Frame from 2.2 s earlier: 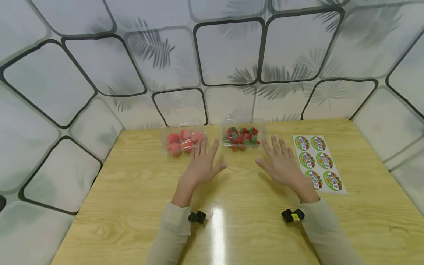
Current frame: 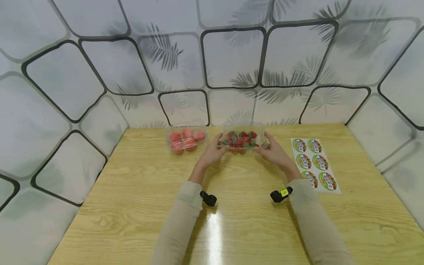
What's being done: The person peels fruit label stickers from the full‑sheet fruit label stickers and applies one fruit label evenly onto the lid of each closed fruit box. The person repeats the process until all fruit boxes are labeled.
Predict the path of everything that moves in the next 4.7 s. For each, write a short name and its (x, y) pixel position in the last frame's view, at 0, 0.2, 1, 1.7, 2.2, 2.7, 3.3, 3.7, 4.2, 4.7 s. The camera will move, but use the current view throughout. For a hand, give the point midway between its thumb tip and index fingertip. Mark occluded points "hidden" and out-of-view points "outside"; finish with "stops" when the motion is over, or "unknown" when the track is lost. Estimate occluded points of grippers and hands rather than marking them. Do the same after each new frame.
clear plastic box of strawberries: (242, 139) (242, 140) (242, 145) (242, 152) (243, 154) (243, 155) (242, 155) (244, 157) (244, 159) (245, 161)
left hand: (226, 138) (225, 140) (224, 147) (224, 153) (224, 156) (223, 160) (223, 159) (224, 161) (224, 163) (224, 165)
right hand: (259, 138) (259, 140) (260, 147) (260, 153) (261, 157) (262, 159) (263, 158) (264, 160) (265, 163) (265, 165)

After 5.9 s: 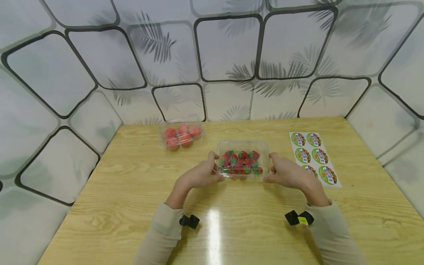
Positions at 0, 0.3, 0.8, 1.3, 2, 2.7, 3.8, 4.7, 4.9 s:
left hand: (222, 167) (222, 167) (222, 166) (222, 166) (221, 166) (223, 155) (238, 157) stops
right hand: (265, 165) (265, 165) (265, 165) (265, 165) (265, 165) (284, 157) (316, 149) (323, 153) (325, 154)

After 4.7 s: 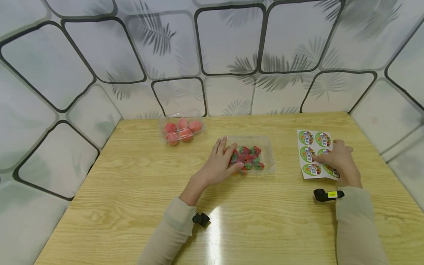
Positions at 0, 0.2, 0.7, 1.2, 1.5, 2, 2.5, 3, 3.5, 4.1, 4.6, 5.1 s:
sheet of round fruit label stickers: (317, 155) (317, 154) (321, 157) (318, 144) (316, 130) (314, 116) (298, 122) (282, 131) (274, 135) (257, 143) (247, 146) (258, 146)
right hand: (325, 149) (327, 150) (332, 153) (323, 145) (319, 132) (318, 117) (300, 123) (286, 132) (278, 137) (261, 145) (252, 142) (256, 140)

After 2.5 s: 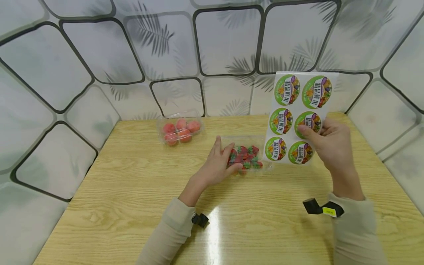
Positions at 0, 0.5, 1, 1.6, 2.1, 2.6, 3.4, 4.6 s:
sheet of round fruit label stickers: (295, 121) (280, 131) (272, 135) (254, 143) (245, 146) (254, 149) stops
right hand: (298, 123) (283, 132) (276, 137) (259, 145) (251, 142) (254, 140) (255, 138) (251, 145)

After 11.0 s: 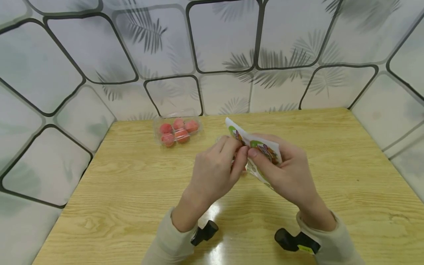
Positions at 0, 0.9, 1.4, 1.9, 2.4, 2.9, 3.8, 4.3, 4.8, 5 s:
sheet of round fruit label stickers: (253, 150) (257, 154) (258, 154) (259, 162) (259, 164) (259, 157) (257, 151) (256, 150) (256, 153) (255, 157)
left hand: (243, 150) (242, 138) (242, 140) (246, 145) (249, 146) (248, 152) (244, 152) (244, 149) (244, 149) (245, 146)

